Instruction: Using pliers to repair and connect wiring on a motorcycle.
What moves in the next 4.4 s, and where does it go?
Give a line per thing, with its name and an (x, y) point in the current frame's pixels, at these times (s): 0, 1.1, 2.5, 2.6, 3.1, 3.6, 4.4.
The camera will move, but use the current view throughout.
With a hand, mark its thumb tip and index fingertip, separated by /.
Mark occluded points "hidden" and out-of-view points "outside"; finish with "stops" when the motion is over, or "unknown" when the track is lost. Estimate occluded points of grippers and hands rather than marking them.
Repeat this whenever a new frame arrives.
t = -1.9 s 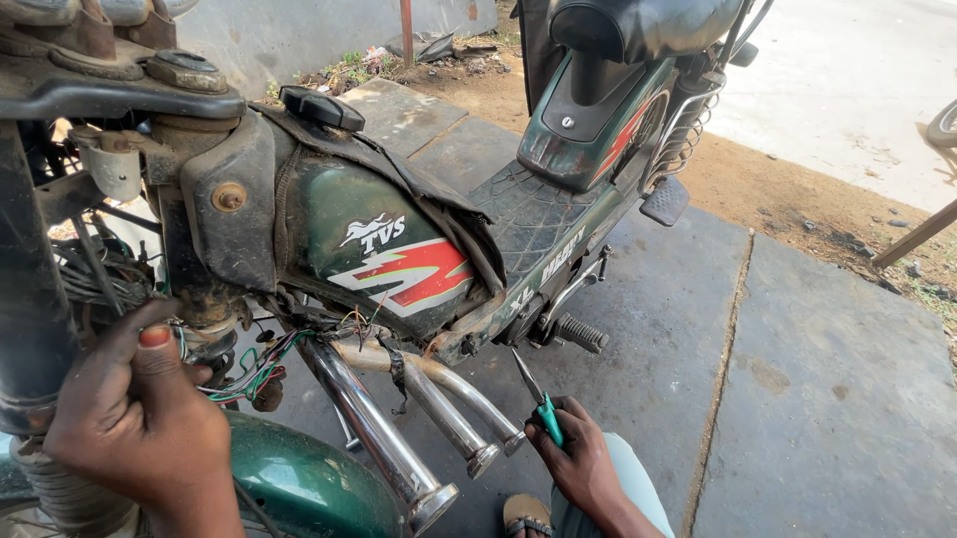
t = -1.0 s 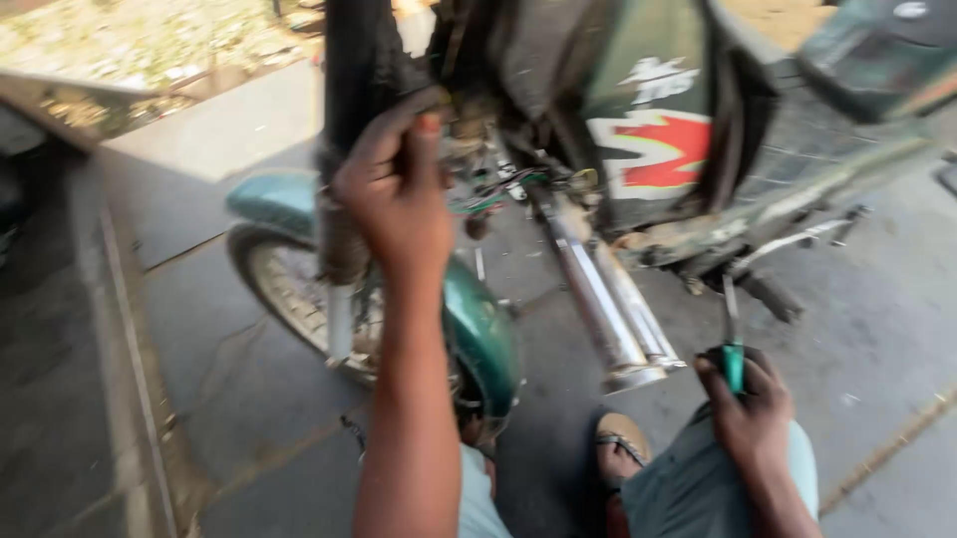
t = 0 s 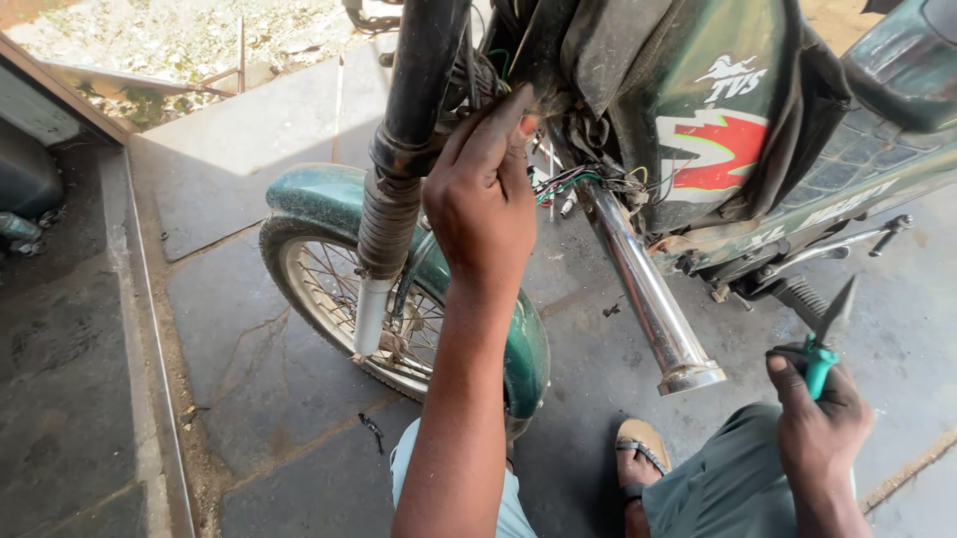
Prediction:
teal-handled needle-nose pliers: (821, 348) (509, 95) (583, 90) (573, 98) (562, 89) (613, 67) (601, 64)
bundle of thin electrical wires: (490, 87) (457, 101) (476, 70) (481, 76) (484, 80) (481, 83) (498, 74)
left hand: (517, 122)/(520, 90) (506, 145)/(436, 84) (504, 134)/(506, 64) (501, 135)/(513, 76) (508, 121)/(506, 97) (507, 121)/(499, 109) (510, 110)/(508, 103)
right hand: (777, 360)/(778, 360) (516, 144)/(528, 111) (537, 122)/(550, 105) (537, 131)/(548, 104) (554, 132)/(571, 100) (561, 116)/(581, 103) (568, 111)/(584, 92)

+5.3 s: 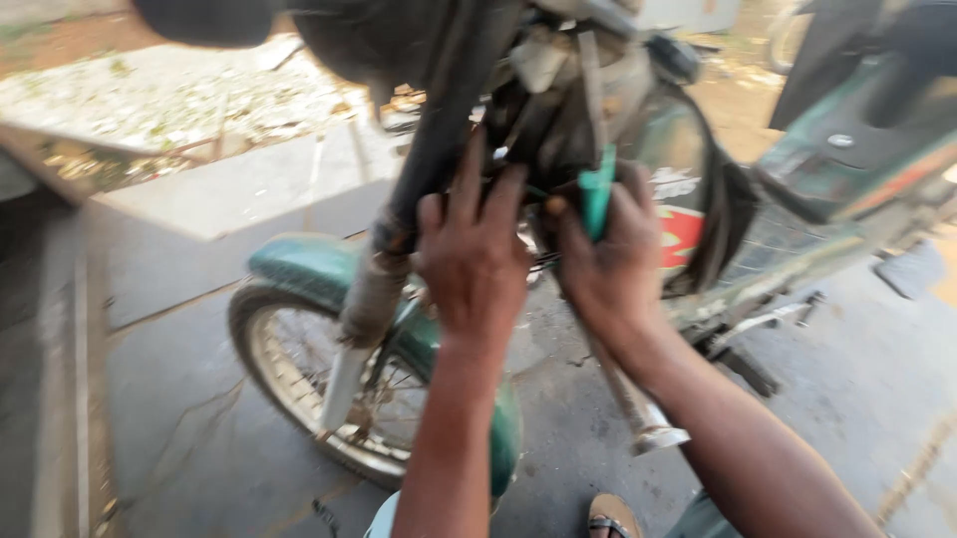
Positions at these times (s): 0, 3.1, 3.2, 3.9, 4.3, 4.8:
teal-handled needle-nose pliers: (597, 172) hidden hidden (638, 289) (644, 308) (649, 312)
bundle of thin electrical wires: (505, 176) (497, 186) (492, 186) (488, 170) (468, 168) (460, 165)
left hand: (504, 202)/(513, 169) (529, 227)/(534, 192) (530, 231)/(535, 200) (504, 216)/(491, 184) (480, 205)/(454, 159) (485, 210)/(477, 164)

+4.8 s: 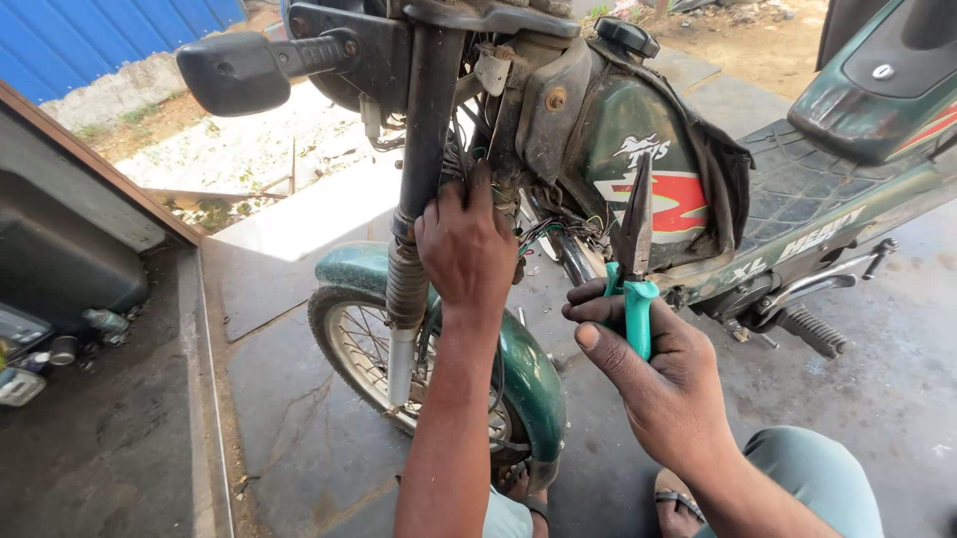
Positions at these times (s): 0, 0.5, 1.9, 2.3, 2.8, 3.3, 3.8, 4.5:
teal-handled needle-nose pliers: (634, 281) (557, 173) (503, 184) (510, 176) (512, 360) (515, 280) (502, 248) (498, 230)
bundle of thin electrical wires: (464, 172) (437, 190) (448, 190) (451, 184) (466, 179) stops
left hand: (492, 209)/(478, 169) (462, 209)/(415, 179) (454, 197)/(475, 190) (471, 195)/(479, 184) (476, 195)/(489, 191) (475, 197)/(489, 203) (477, 194)/(493, 206) (469, 196)/(486, 197)
right hand: (582, 332)/(580, 317) (534, 230)/(547, 221) (489, 216)/(499, 214) (501, 212)/(501, 206) (492, 409)/(488, 384) (491, 327)/(494, 300) (497, 292)/(489, 283) (497, 276)/(480, 263)

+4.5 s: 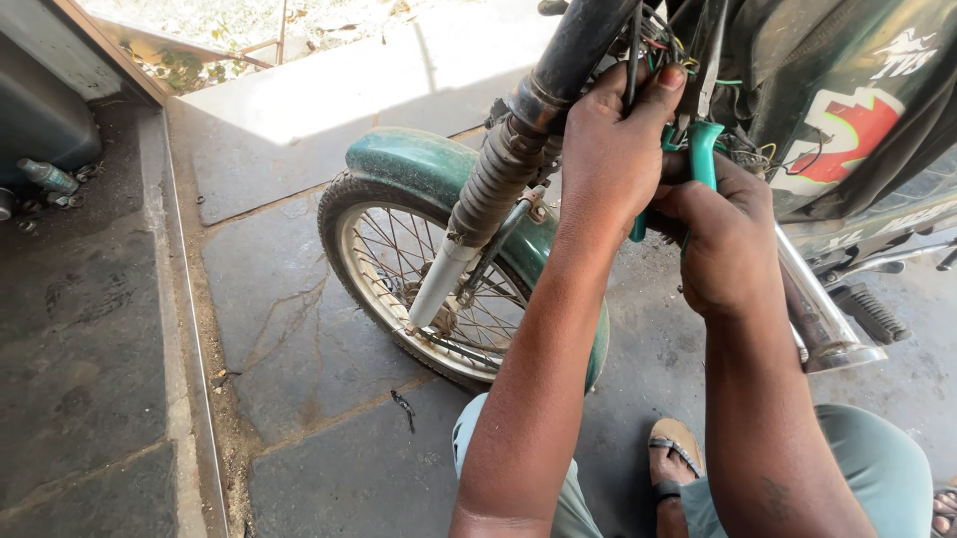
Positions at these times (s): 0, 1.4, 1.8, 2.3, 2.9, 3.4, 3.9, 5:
teal-handled needle-nose pliers: (697, 129) (684, 137) (684, 142) (686, 143) (688, 150) (684, 175) (686, 138) (697, 132)
bundle of thin electrical wires: (662, 48) (656, 52) (659, 46) (646, 48) (657, 52) (667, 76) (664, 22) (666, 13)
left hand: (678, 69)/(682, 79) (645, 63)/(625, 56) (666, 91)/(687, 34) (658, 89)/(675, 47) (666, 85)/(675, 66) (665, 118)/(681, 94) (664, 76)/(696, 38) (687, 73)/(702, 27)
right hand: (674, 193)/(647, 171) (665, 207)/(639, 191) (664, 209)/(642, 196) (671, 215)/(639, 190) (670, 214)/(643, 198) (669, 235)/(662, 222) (666, 206)/(646, 189) (672, 194)/(648, 187)

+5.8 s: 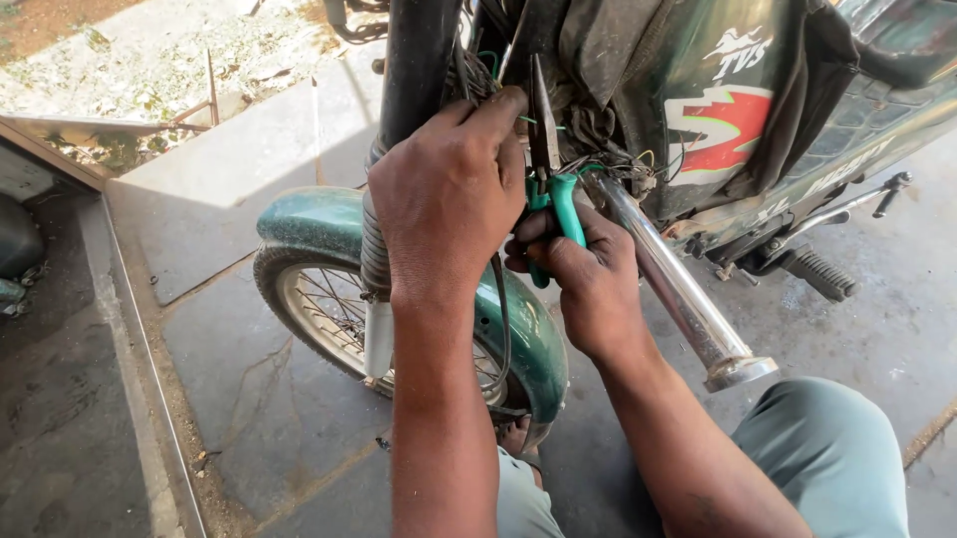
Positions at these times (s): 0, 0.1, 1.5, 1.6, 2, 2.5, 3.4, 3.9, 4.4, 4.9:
teal-handled needle-nose pliers: (552, 179) (556, 174) (549, 186) (548, 181) (545, 185) (547, 180) (560, 187) (549, 155) (542, 183) (540, 179)
bundle of thin electrical wires: (484, 84) (488, 79) (490, 95) (484, 88) (485, 94) (479, 95) (471, 75) (466, 63) (469, 81) (468, 91)
left hand: (512, 131)/(518, 96) (510, 133)/(521, 95) (509, 128)/(513, 105) (508, 126)/(513, 102) (505, 136)/(514, 108) (507, 129)/(508, 108) (509, 145)/(515, 130) (499, 121)/(504, 99) (498, 134)/(503, 116) (500, 142)/(508, 116)
right hand: (551, 246)/(527, 232) (551, 246)/(529, 230) (547, 257)/(518, 236) (544, 262)/(514, 239) (536, 262)/(515, 235) (545, 245)/(532, 233) (561, 255)/(539, 244) (555, 248)/(530, 243) (543, 264)/(511, 255) (522, 255)/(519, 230)

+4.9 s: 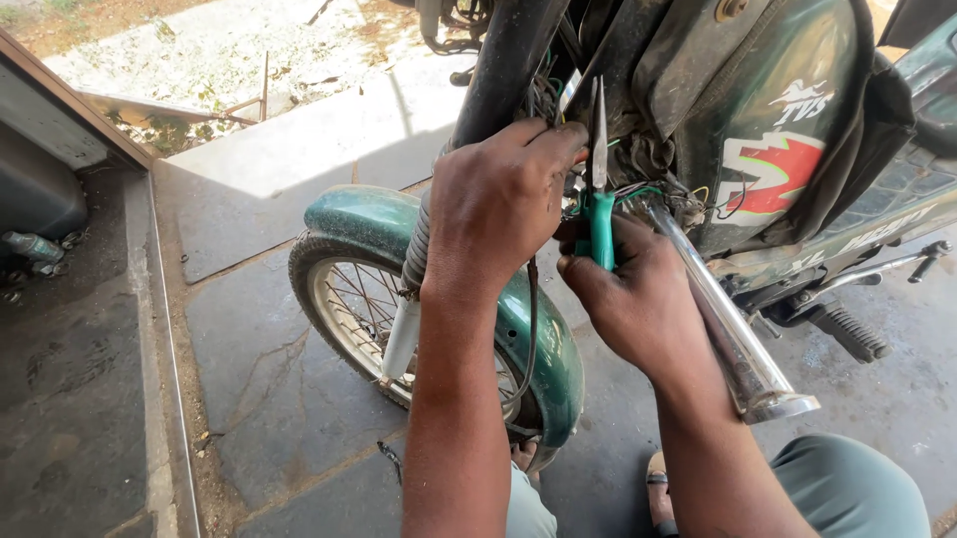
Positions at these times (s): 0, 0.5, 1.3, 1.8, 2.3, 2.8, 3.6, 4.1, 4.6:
bundle of thin electrical wires: (544, 105) (553, 98) (549, 106) (547, 108) (579, 91) (586, 86) (569, 98) (563, 106) (574, 107)
left hand: (567, 155)/(579, 131) (576, 150)/(582, 128) (569, 150)/(578, 129) (572, 156)/(577, 141) (589, 146)/(566, 151) (590, 142)/(569, 151) (583, 157)/(572, 152) (581, 163)/(568, 153) (596, 192)/(566, 156)
right hand: (571, 265)/(570, 241) (598, 269)/(577, 254) (591, 275)/(564, 256) (570, 259)/(559, 242) (590, 260)/(565, 244) (610, 276)/(586, 247) (581, 252)/(579, 231) (587, 248)/(573, 232) (594, 276)/(576, 255)

